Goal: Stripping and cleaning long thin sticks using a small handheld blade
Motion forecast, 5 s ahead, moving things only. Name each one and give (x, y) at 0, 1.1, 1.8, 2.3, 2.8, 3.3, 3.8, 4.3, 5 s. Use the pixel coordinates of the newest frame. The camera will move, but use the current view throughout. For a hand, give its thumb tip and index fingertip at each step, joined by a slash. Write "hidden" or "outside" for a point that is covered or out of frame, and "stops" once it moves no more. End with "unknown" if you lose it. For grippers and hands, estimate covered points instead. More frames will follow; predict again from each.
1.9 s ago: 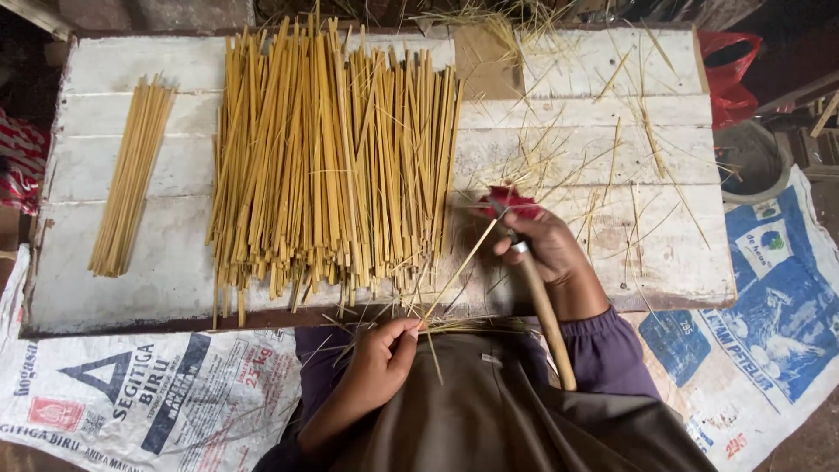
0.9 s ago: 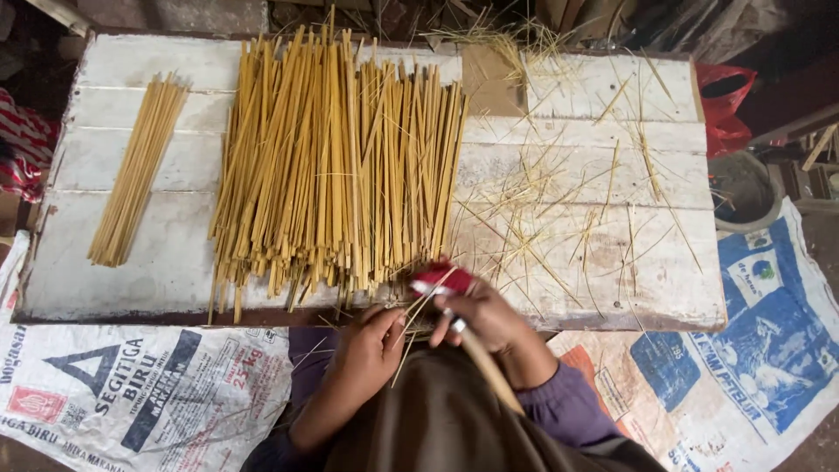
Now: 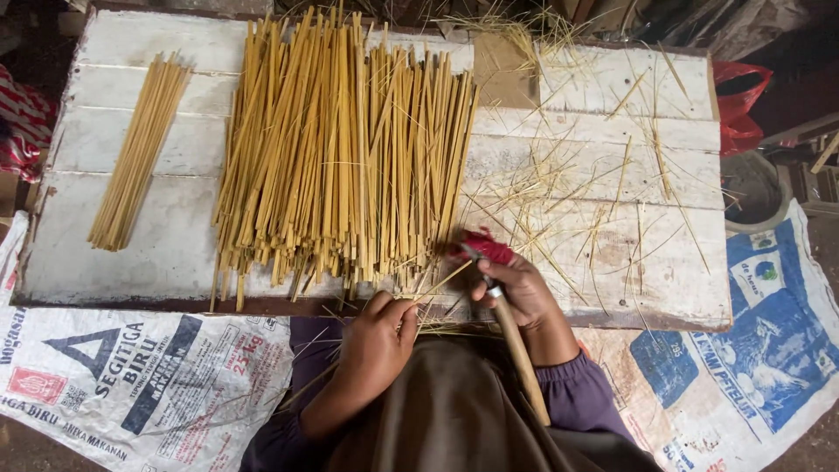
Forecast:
wooden-handled knife: (509, 328) (542, 328) (549, 315) (567, 305) (490, 337) (538, 306) (434, 234) (478, 307) (552, 340)
thin bamboo stick: (419, 296) (472, 289) (467, 275) (457, 283) (450, 255) (432, 278) (135, 207) hidden hidden
left hand: (412, 311)/(411, 305) (422, 347)/(422, 302) (407, 328)/(409, 324) (390, 339)/(391, 340) (413, 295)/(414, 286) (361, 334)/(362, 326) (124, 251)/(127, 253) (123, 220)/(87, 210) (366, 204)/(363, 205)
right hand: (481, 268)/(472, 262) (524, 252)/(498, 245) (529, 235)/(510, 214) (544, 236)/(536, 233) (452, 277)/(431, 255) (509, 237)/(489, 227) (399, 157)/(388, 143) (453, 242)/(443, 230) (541, 281)/(534, 263)

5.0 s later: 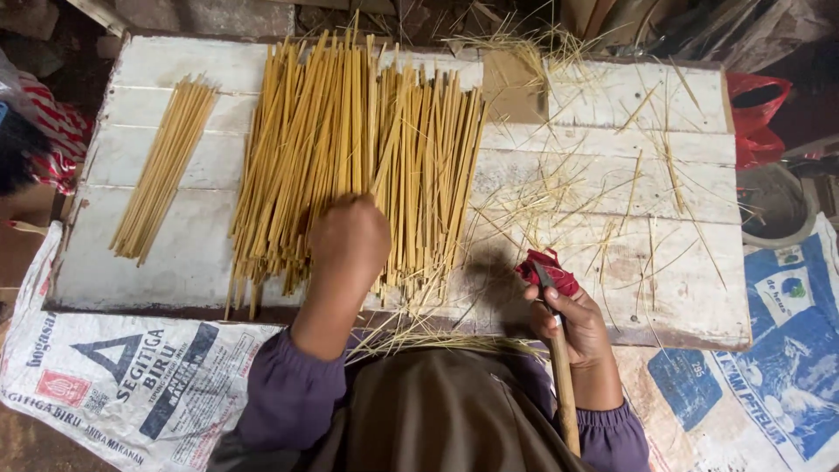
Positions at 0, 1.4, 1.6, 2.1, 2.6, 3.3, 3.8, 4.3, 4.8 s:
wooden-handled knife: (560, 357) (538, 335) (509, 352) (552, 316) (560, 304) (488, 367) (519, 344) (556, 322) (554, 327)
thin bamboo stick: (384, 164) (480, 270) (476, 271) (471, 290) (479, 286) (469, 286) (465, 292) stops
left hand: (375, 218)/(372, 220) (429, 332)/(431, 325) (426, 333)/(430, 326) (419, 339)/(423, 337) (424, 344)/(430, 341) (424, 337)/(428, 335) (419, 338)/(419, 336) (417, 338)/(412, 340) (414, 335)/(404, 341)
right hand: (549, 296)/(542, 278) (512, 258)/(506, 267) (470, 288)/(465, 299) (522, 250)/(520, 252) (537, 234)/(525, 222) (450, 321)/(435, 307) (488, 283)/(477, 276) (535, 255)/(521, 244) (538, 258)/(535, 263)

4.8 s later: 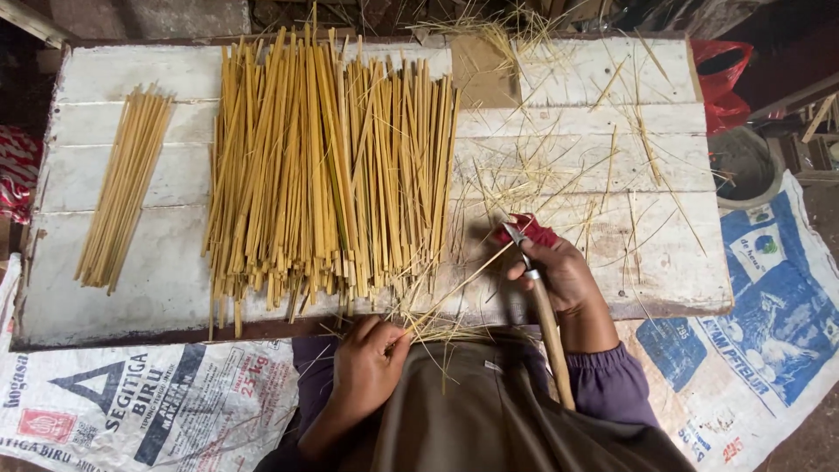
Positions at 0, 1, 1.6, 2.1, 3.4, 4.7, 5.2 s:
wooden-handled knife: (545, 312) (507, 336) (518, 341) (564, 328) (508, 349) (500, 360) (536, 326)
thin bamboo stick: (459, 287) (431, 304) (434, 316) (368, 243) (466, 278) (452, 298) (454, 301)
left hand: (407, 334)/(397, 342) (424, 318)/(425, 307) (436, 323)/(439, 326) (389, 269)/(412, 244) (424, 334)/(431, 316) (415, 353)/(427, 340) (409, 354)/(413, 347)
right hand: (524, 245)/(521, 249) (469, 275)/(465, 278) (485, 277)/(464, 255) (551, 262)/(548, 245) (473, 292)/(469, 307) (459, 308)/(442, 291) (502, 262)/(489, 256)

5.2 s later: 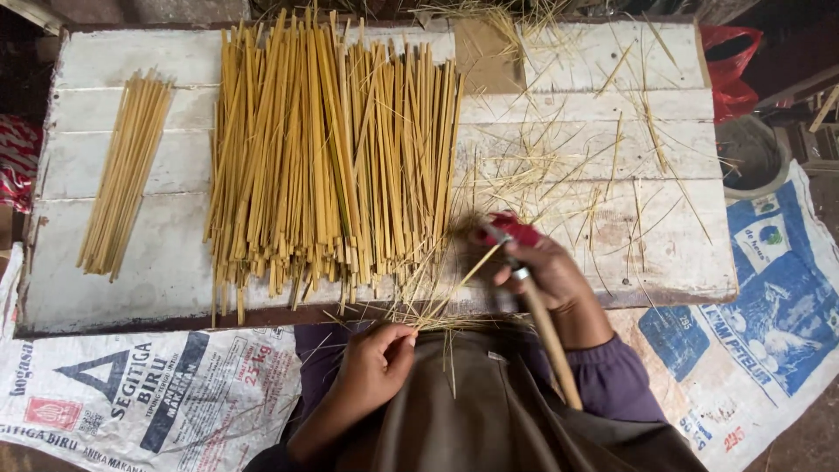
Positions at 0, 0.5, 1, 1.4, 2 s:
wooden-handled knife: (540, 312) (544, 305) (552, 303) (531, 321) (482, 340)
thin bamboo stick: (458, 287) (458, 280) (459, 283) (459, 280) (448, 266)
left hand: (412, 340)/(416, 333) (411, 333)/(412, 325) (404, 336)/(404, 332) (412, 328)/(412, 325) (414, 302)/(409, 306)
right hand: (506, 248)/(492, 242) (515, 239)/(499, 233) (531, 226)/(515, 206) (502, 258)/(480, 240) (441, 295)/(429, 289)

